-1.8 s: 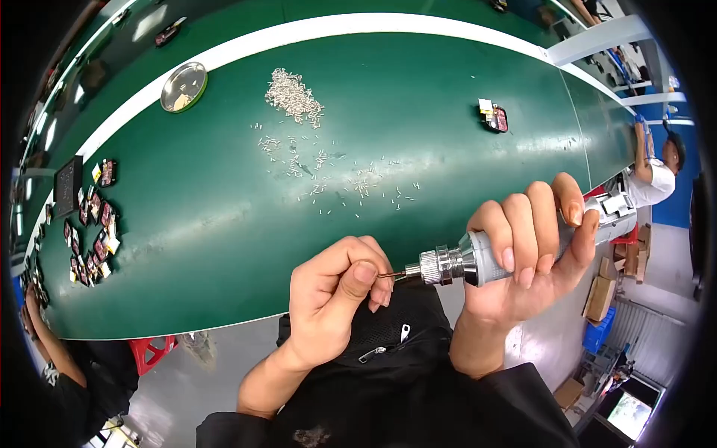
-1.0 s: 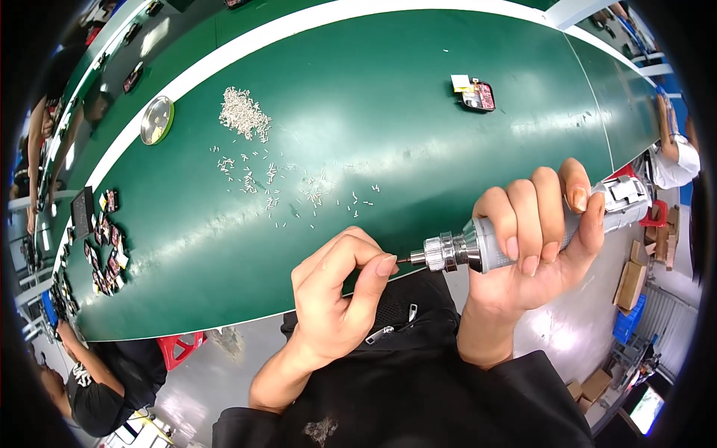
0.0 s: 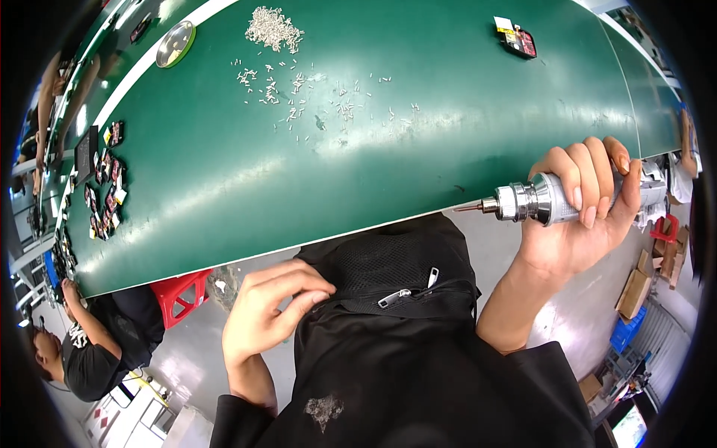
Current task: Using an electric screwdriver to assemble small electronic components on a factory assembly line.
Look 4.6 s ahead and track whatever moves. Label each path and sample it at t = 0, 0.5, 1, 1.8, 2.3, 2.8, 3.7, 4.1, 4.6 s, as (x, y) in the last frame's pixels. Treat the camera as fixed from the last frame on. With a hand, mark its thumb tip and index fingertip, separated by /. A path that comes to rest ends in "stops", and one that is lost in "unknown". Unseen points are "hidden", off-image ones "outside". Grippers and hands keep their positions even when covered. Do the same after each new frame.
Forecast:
grey electric screwdriver: (569, 197) (547, 207) (558, 212) (544, 161) (515, 143) (518, 151) (532, 146) (536, 124) (508, 134)
left hand: (327, 296)/(330, 287) (316, 239)/(325, 211) (294, 244)/(295, 234) (280, 151)/(273, 152) (313, 193)/(336, 210) (325, 190)/(347, 221) (380, 187)/(381, 197) (182, 121)/(196, 94) (111, 81)/(98, 88)
right hand: (640, 170)/(632, 175) (626, 197)/(617, 205) (613, 175)/(602, 188) (589, 121)/(575, 131) (617, 74)/(593, 83) (627, 86)/(604, 88) (618, 94)/(597, 106) (591, 74)/(573, 76) (537, 101)/(528, 114)

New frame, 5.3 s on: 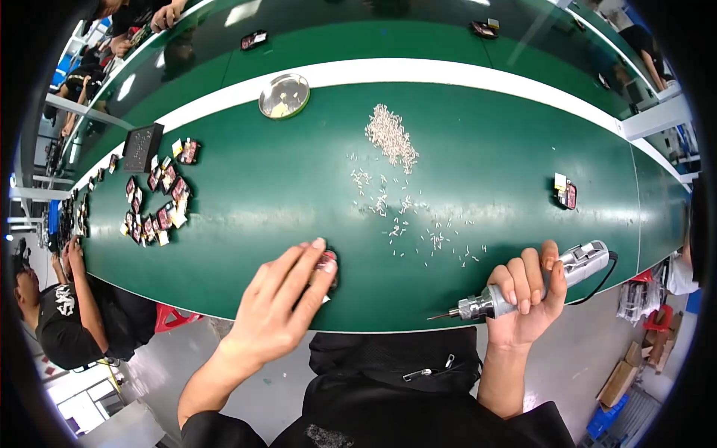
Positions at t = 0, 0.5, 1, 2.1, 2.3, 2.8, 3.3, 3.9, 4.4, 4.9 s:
grey electric screwdriver: (529, 287) (448, 352) (446, 346) (465, 316) (447, 336) (567, 311) (566, 311) (544, 314) (533, 314) (537, 313)
small black and red electronic module: (326, 269) (389, 285) (397, 304) (392, 313) (387, 316) (201, 180) stops
left hand: (297, 286)/(325, 258) (366, 301)/(379, 274) (383, 321)/(383, 302) (369, 339)/(384, 309) (372, 344)/(383, 312) (286, 257)/(276, 218) (347, 214)/(348, 212) (407, 316)/(414, 314) (410, 321)/(418, 324) (418, 321)/(423, 330)
right hand: (562, 263)/(551, 268) (425, 347)/(421, 345) (425, 340)/(422, 334) (469, 334)/(463, 316) (394, 355)/(421, 328) (613, 327)/(597, 306) (601, 313)/(588, 303) (614, 294)/(594, 299) stops

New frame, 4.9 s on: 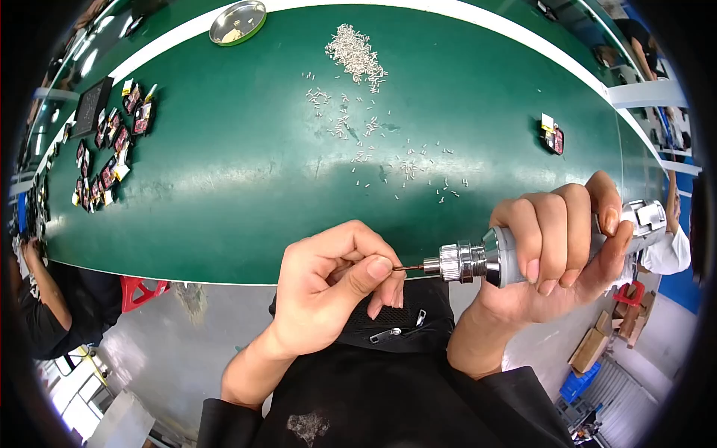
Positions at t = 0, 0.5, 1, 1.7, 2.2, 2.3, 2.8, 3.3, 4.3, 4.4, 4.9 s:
grey electric screwdriver: (543, 246) (550, 218) (552, 210) (478, 251) (413, 266) (417, 262) (486, 190) (426, 174) (571, 214) (558, 217) (566, 230)
small black and red electronic module: hidden hidden (136, 44) (328, 213) (347, 219) (349, 221) (355, 233) (357, 234) (119, 136) stops
left hand: (385, 259)/(392, 272) (373, 222)/(384, 178) (134, 37)/(124, 37) (302, 229)/(322, 196) (327, 246)/(329, 211) (328, 249)/(329, 212) (328, 254)/(332, 225) (334, 246)/(332, 225) (200, 162)/(176, 112) (234, 128)/(229, 87) (280, 96)/(295, 68)
right hand: (634, 224)/(614, 224) (620, 199)/(599, 199) (593, 195)/(578, 203) (476, 240)/(473, 241) (365, 263)/(372, 255) (369, 260)/(376, 254) (619, 160)/(536, 163) (524, 128)/(456, 151) (640, 213)/(615, 197) (614, 212)/(589, 204) (601, 223)/(581, 221)

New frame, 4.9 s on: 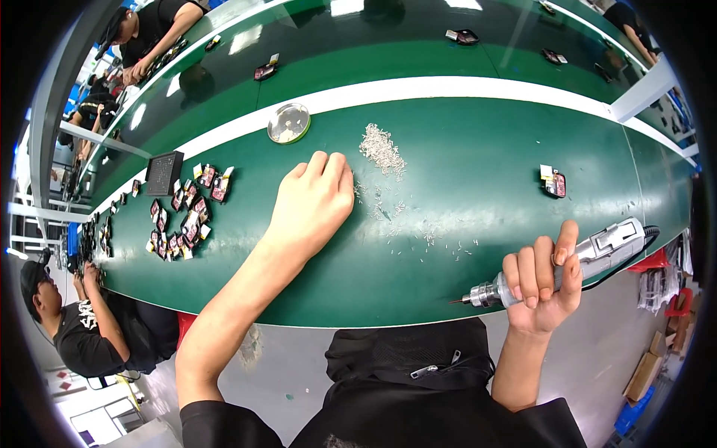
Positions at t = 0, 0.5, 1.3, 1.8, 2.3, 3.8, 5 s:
grey electric screwdriver: (549, 269) (545, 281) (510, 305) (509, 307) (510, 305) (531, 267) (436, 318)
small black and red electronic module: hidden hidden hidden hidden hidden (271, 191) (387, 298)
left hand: (331, 187)/(340, 164) (322, 193)/(323, 187) (393, 321)/(397, 317) (391, 324)/(405, 327) (401, 322)/(407, 324) (259, 211)/(271, 174) (373, 318)/(380, 294)
right hand: (578, 256)/(564, 258) (569, 268)/(556, 270) (589, 277)/(561, 287) (591, 276)/(564, 285) (589, 277)/(562, 286) (562, 240)/(551, 250) (408, 315)/(409, 318)

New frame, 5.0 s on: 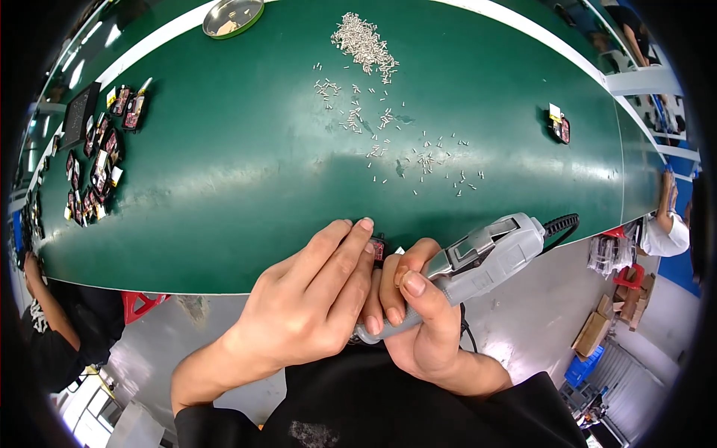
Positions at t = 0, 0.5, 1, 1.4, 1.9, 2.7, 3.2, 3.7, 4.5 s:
grey electric screwdriver: (448, 278) (533, 269) (496, 226) (472, 262) (597, 266) (586, 247) (582, 235) (569, 236) (561, 212)
small black and red electronic module: (376, 251) (379, 262) (383, 263) (381, 260) (254, 187) (132, 124) stops
left hand: (347, 275)/(360, 243) (342, 282)/(359, 249) (339, 281)/(355, 249) (348, 284)/(360, 253) (242, 226)/(235, 179) (287, 69)/(284, 68) (333, 135)/(328, 143) (404, 234)/(405, 259) (414, 222)/(413, 223)
right hand: (409, 274)/(406, 277) (632, 271)/(586, 258) (610, 213)/(534, 218) (476, 334)/(476, 267) (616, 336)/(603, 291) (603, 256)/(586, 247) (617, 221)/(608, 218) (635, 204)/(627, 206) (615, 189)/(607, 191)

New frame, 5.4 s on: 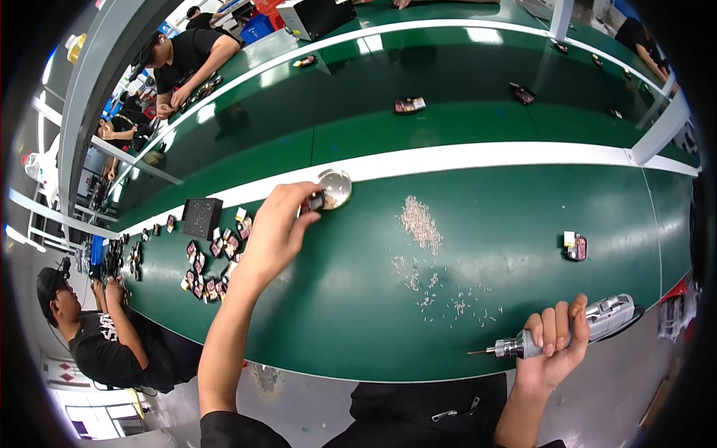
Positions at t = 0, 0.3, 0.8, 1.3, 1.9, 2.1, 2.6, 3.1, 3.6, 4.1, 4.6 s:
grey electric screwdriver: (557, 333) (539, 343) (533, 364) (476, 377) (453, 383) (455, 385) (469, 386) (472, 345) (438, 356) (536, 352) (564, 349)
small black and red electronic module: (313, 202) (367, 301) (369, 307) (405, 343) (414, 358) (417, 356) (415, 358) (414, 357) (408, 355) (337, 316) (261, 277)
left hand: (313, 218)/(320, 188) (342, 320)/(365, 301) (363, 309)/(352, 296) (389, 345)/(402, 330) (397, 362)/(405, 345) (396, 367)/(403, 352) (397, 377)/(402, 354) (398, 370)/(407, 352) (402, 385)/(407, 357) (330, 334)/(330, 307) (378, 251)/(386, 239)
right hand: (583, 307)/(577, 312) (569, 317)/(562, 321) (564, 338)/(556, 346) (466, 370)/(467, 369) (426, 384)/(429, 382) (425, 384)/(427, 380) (474, 389)/(468, 384) (519, 329)/(482, 336) (443, 367)/(446, 353) (580, 366)/(562, 351) (592, 341)/(579, 342)

